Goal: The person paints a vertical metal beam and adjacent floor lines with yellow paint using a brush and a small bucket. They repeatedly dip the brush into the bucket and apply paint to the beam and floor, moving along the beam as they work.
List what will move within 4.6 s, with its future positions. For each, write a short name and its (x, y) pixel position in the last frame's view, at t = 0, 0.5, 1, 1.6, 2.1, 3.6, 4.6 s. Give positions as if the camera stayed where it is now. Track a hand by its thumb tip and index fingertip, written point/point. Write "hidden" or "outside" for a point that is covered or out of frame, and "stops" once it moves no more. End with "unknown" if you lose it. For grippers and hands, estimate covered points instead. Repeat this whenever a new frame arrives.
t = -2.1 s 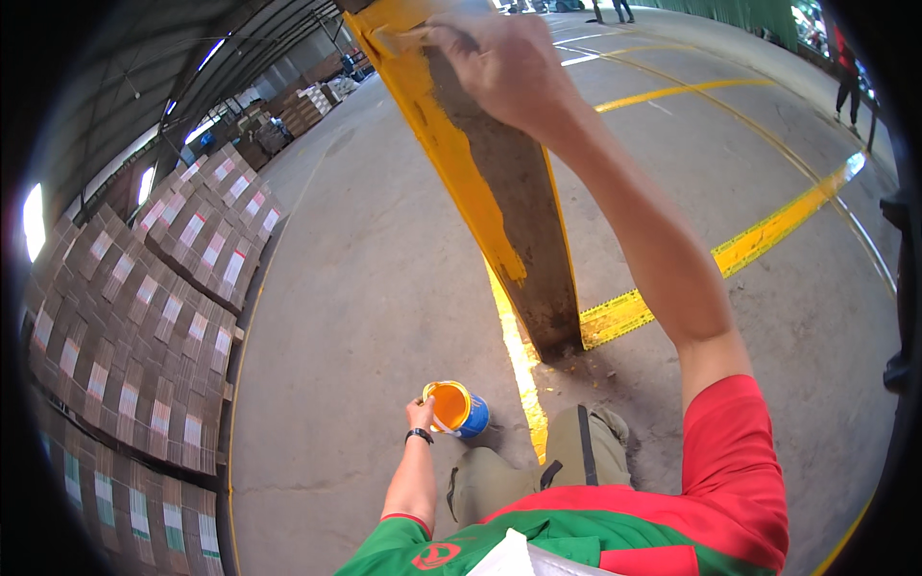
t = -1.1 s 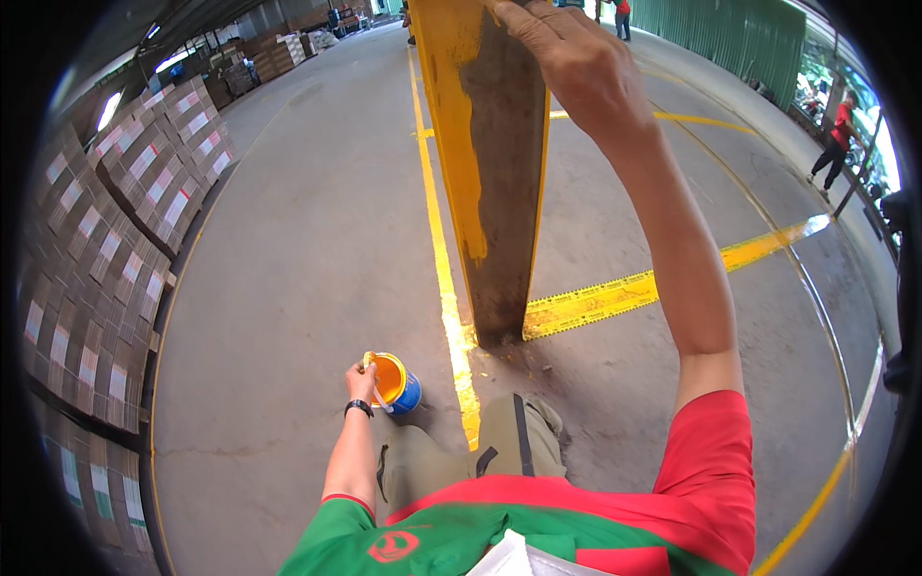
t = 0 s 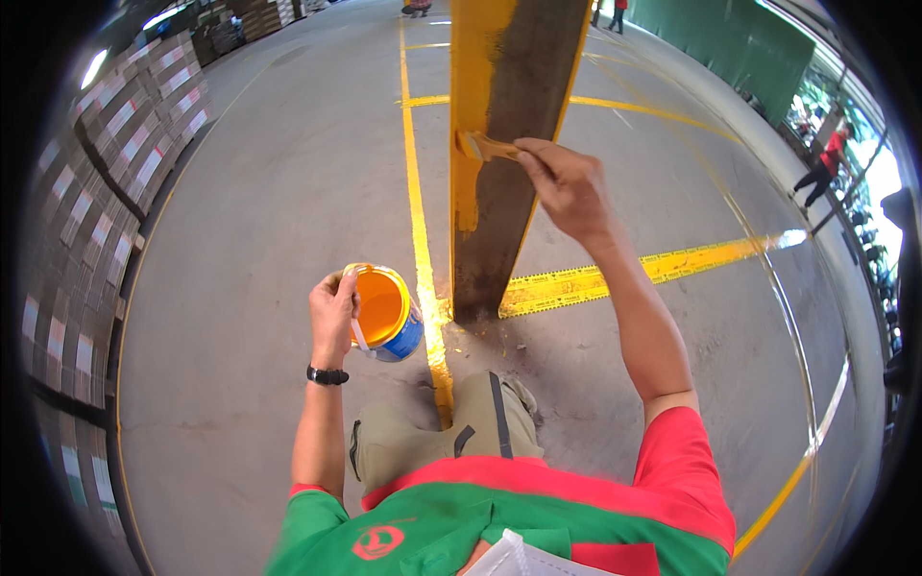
blue bucket of yellow paint: (383, 312) (395, 315) (386, 309) (406, 310) (418, 286) (383, 311) (354, 365)
wooden-handled paintbrush: (493, 147) (495, 113) (399, 291) (417, 284) (435, 255) (570, 23) (546, 50)
left hand: (353, 270)/(360, 276) (356, 257)/(364, 266) (357, 250)/(367, 258) (381, 246)/(394, 256) (384, 206)/(395, 217) (339, 251)/(352, 264) (324, 334)/(332, 343)
right hand: (524, 144)/(524, 128) (520, 149)/(514, 129) (421, 283)/(417, 276) (438, 272)/(433, 266) (480, 251)/(471, 246) (583, 71)/(577, 39) (564, 71)/(553, 38)

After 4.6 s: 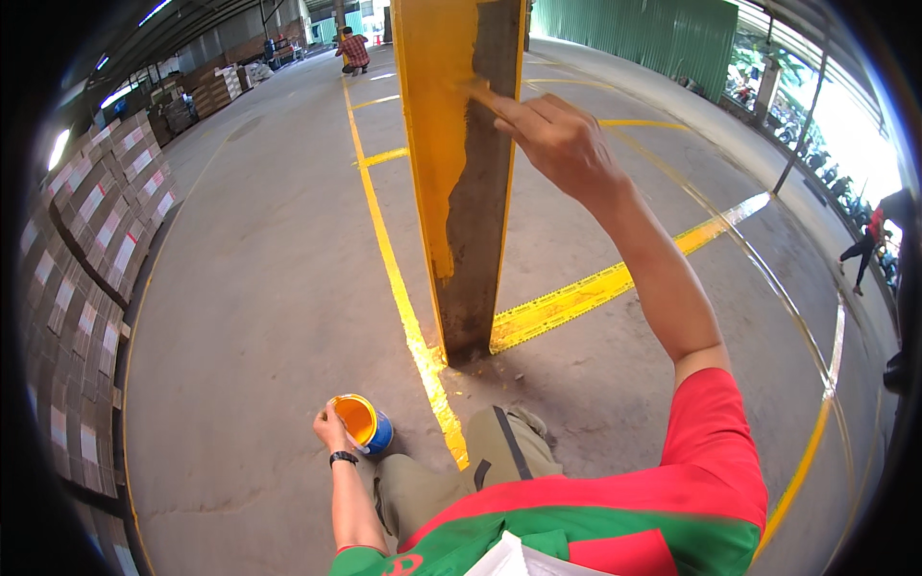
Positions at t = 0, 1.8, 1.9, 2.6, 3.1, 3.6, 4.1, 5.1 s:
wooden-handled paintbrush: (487, 96) (468, 213) (467, 204) (463, 244) (524, 55) (490, 171) (473, 287) (460, 275)
left hand: (327, 400)/(336, 407) (328, 421)/(324, 422) (327, 421)/(324, 422) (327, 421)/(324, 421) (325, 421)/(323, 423) (326, 419)/(324, 422) stops
right hand: (505, 112)/(491, 84) (498, 208)/(494, 201) (494, 205)/(492, 199) (489, 258)/(488, 257) (530, 77)/(524, 48) (509, 177)/(499, 168) (496, 311)/(479, 295) (486, 288)/(470, 275)

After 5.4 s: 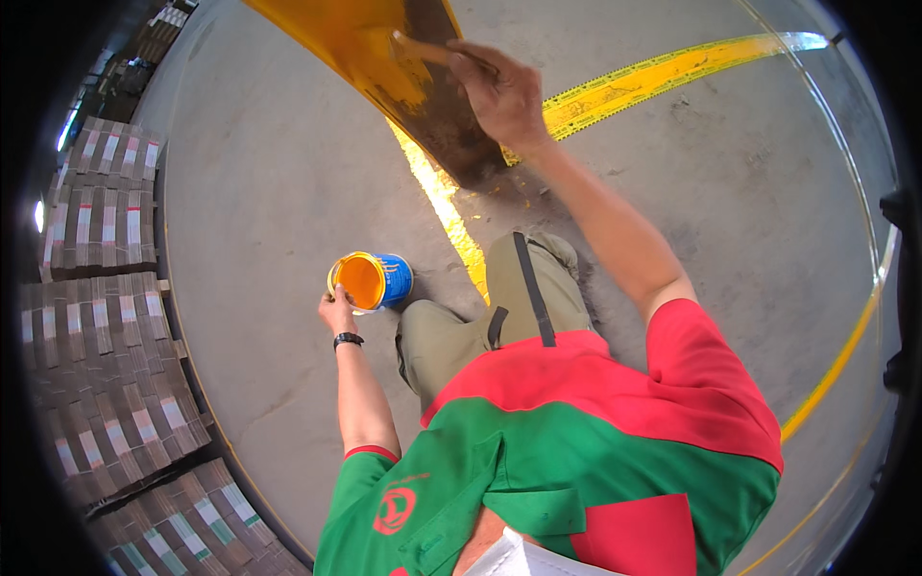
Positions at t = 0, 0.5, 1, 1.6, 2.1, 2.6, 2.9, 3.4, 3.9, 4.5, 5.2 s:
blue bucket of yellow paint: (370, 281) (371, 282) (372, 282) (374, 275) (400, 234) (451, 216) (449, 191) (425, 178) (412, 187) (377, 257) (368, 291)
wooden-handled paintbrush: (422, 50) (442, 128) (433, 114) (423, 91) (396, 223) (428, 192) (455, 168) (443, 153) (462, 108) (442, 120) (444, 81)
left hand: (337, 284)/(342, 289) (338, 285)/(341, 289) (338, 283)/(340, 287) (339, 266)/(345, 271) (357, 220)/(368, 217) (410, 175)/(422, 175) (404, 153)/(418, 155) (362, 139)/(380, 139) (347, 154)/(363, 150) (325, 244)/(335, 243) (325, 286)/(332, 283)
right hand: (455, 62)/(454, 50) (452, 118)/(456, 113) (462, 105)/(450, 116) (471, 85)/(463, 84) (396, 220)/(399, 209) (448, 196)/(454, 192) (471, 154)/(475, 145) (488, 153)/(479, 144) (503, 115)/(491, 118) (466, 114)/(453, 118) (478, 85)/(463, 86)

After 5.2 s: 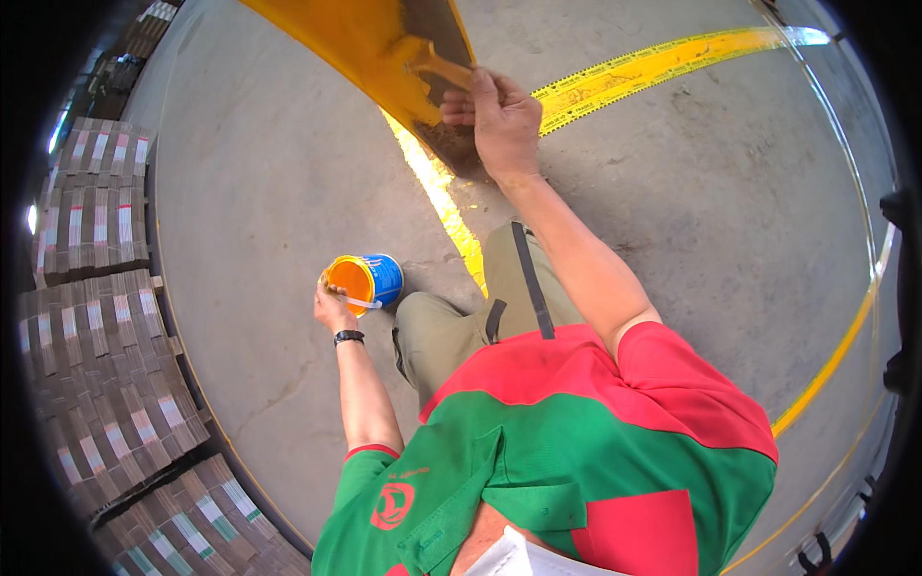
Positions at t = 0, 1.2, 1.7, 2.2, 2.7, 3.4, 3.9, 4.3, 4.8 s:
wooden-handled paintbrush: (441, 68) (443, 118) (438, 121) (414, 109) (447, 130) (455, 147) (462, 164) (468, 175) (462, 167)
left hand: (319, 281)/(325, 277) (322, 295)/(334, 299) (323, 295)/(334, 298) (324, 298)/(336, 300) (324, 297)/(336, 298) (323, 301)/(336, 303) (323, 302)/(335, 304) (324, 299)/(336, 300) (323, 277)/(328, 280)
right hand: (477, 73)/(461, 73) (463, 107)/(449, 116) (451, 117)/(450, 119) (456, 108)/(444, 108) (470, 131)/(463, 129) (480, 149)/(469, 154) (476, 158)/(469, 167) (486, 171)/(484, 179) (475, 162)/(469, 167)

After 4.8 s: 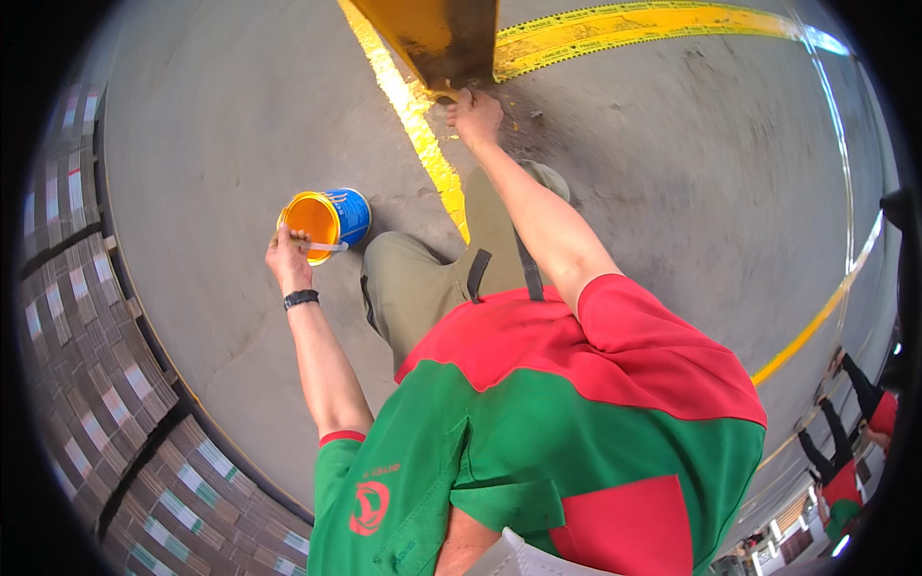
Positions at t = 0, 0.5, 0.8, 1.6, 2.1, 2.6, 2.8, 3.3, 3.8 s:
blue bucket of yellow paint: (324, 223) (337, 196) (351, 171) (398, 148) (381, 139) (361, 167) (347, 185) (331, 216) (330, 216)
wooden-handled paintbrush: (447, 94) (447, 61) (381, 137) (418, 129) (443, 102) (449, 92) (456, 82) (455, 72) (457, 92)
left hand: (280, 222)/(286, 225) (272, 195)/(283, 197) (293, 162)/(302, 160) (350, 113)/(358, 114) (325, 112)/(335, 114) (310, 163)/(317, 162) (300, 184)/(306, 182) (288, 218)/(294, 217) (284, 226)/(288, 227)
right hand: (463, 89)/(455, 94) (480, 68)/(468, 68) (415, 123)/(407, 114) (457, 128)/(450, 115) (495, 123)/(479, 120) (471, 92)/(459, 103) (490, 99)/(474, 109) (485, 84)/(470, 94) (487, 93)/(479, 108)

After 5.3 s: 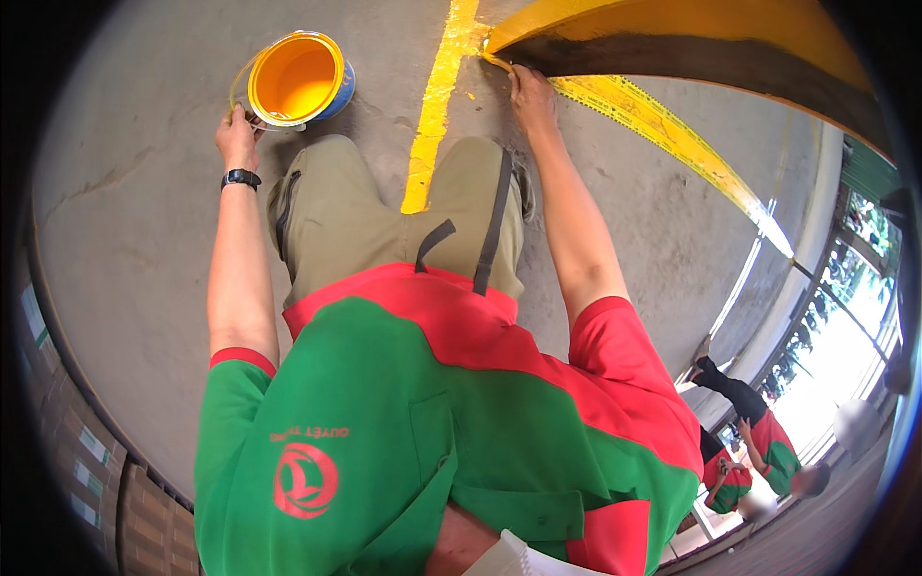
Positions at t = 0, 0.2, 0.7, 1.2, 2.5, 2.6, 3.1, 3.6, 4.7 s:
blue bucket of yellow paint: (301, 81) (300, 82) (298, 83) (302, 82) (337, 73) stops
wooden-handled paintbrush: (497, 60) (496, 62) (495, 65) (614, 75) (565, 89) (568, 88) (565, 85) (580, 85) (718, 110)
left hand: (239, 104)/(244, 105) (237, 106)/(243, 107) (232, 102)/(239, 103) (241, 76)/(239, 81) (292, 48)/(292, 53) (292, 48)/(291, 53) (288, 50)/(287, 58) (285, 50)/(285, 58) (295, 45)/(297, 55)
right hand: (512, 76)/(514, 70) (507, 75)/(510, 70) (506, 78)/(509, 72) (623, 117)/(628, 107) (567, 104)/(569, 97) (571, 106)/(573, 98) (570, 101)/(570, 98) (586, 102)/(589, 96) (717, 159)/(726, 153)

